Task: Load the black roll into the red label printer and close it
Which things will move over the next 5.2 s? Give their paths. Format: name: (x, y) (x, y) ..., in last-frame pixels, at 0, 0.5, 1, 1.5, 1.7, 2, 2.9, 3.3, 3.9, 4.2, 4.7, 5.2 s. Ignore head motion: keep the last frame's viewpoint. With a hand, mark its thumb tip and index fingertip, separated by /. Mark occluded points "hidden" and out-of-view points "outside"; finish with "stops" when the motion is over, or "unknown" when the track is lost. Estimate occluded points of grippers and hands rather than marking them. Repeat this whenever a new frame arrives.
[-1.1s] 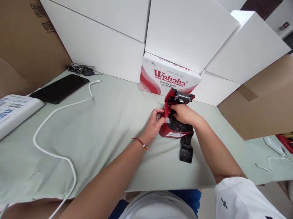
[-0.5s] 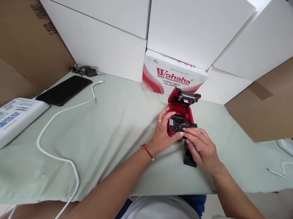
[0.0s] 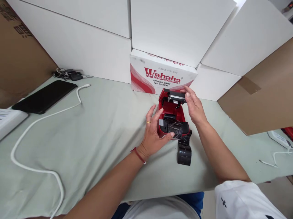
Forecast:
thin black label roll: (172, 123) (175, 130) (174, 124) (170, 129) (170, 129) (172, 124) (206, 133) (199, 151) stops
thick black label roll: (184, 153) (184, 153) (184, 153) (184, 153) (184, 153) (184, 153) (184, 153) (184, 153) (177, 120) (176, 123) stops
left hand: (175, 133)/(163, 109) (174, 134)/(168, 112) (163, 125)/(161, 109) (160, 121)/(151, 104) (160, 122)/(152, 104) (161, 122)/(157, 110) (162, 122)/(158, 114) (161, 121)/(157, 115) (161, 121)/(157, 116) (162, 121)/(158, 116) (163, 122)/(159, 115) (172, 136)/(177, 135)
right hand: (187, 93)/(183, 86) (186, 124)/(177, 117) (185, 125)/(176, 118) (175, 141)/(168, 131) (175, 141)/(169, 131) (180, 132)/(171, 128) (211, 127)/(206, 125) (189, 133)/(184, 131) (178, 114)/(172, 109) (174, 115)/(171, 114) (173, 121)/(165, 120) (184, 96)/(183, 86)

